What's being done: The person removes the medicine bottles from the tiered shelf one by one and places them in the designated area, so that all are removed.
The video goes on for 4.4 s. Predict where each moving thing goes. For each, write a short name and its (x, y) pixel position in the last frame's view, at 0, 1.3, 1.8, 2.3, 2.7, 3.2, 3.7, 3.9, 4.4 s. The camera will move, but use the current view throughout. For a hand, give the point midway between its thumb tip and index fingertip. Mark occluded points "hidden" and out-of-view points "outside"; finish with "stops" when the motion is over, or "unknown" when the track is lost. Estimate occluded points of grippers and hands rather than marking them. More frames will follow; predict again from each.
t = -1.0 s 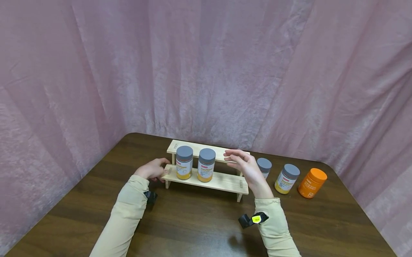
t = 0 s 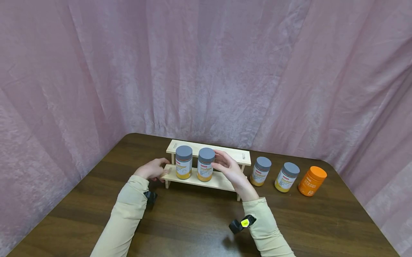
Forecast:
gray-capped medicine bottle with white and yellow label: (205, 164) (209, 164) (224, 160) (240, 159) (250, 159) (261, 165) (263, 175) (264, 179) (263, 185)
right hand: (210, 156) (209, 156) (224, 151) (242, 150) (252, 151) (263, 158) (266, 168) (265, 173) (265, 179)

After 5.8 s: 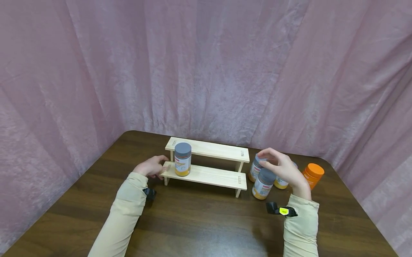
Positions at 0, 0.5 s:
right hand: (256, 159) (245, 152)

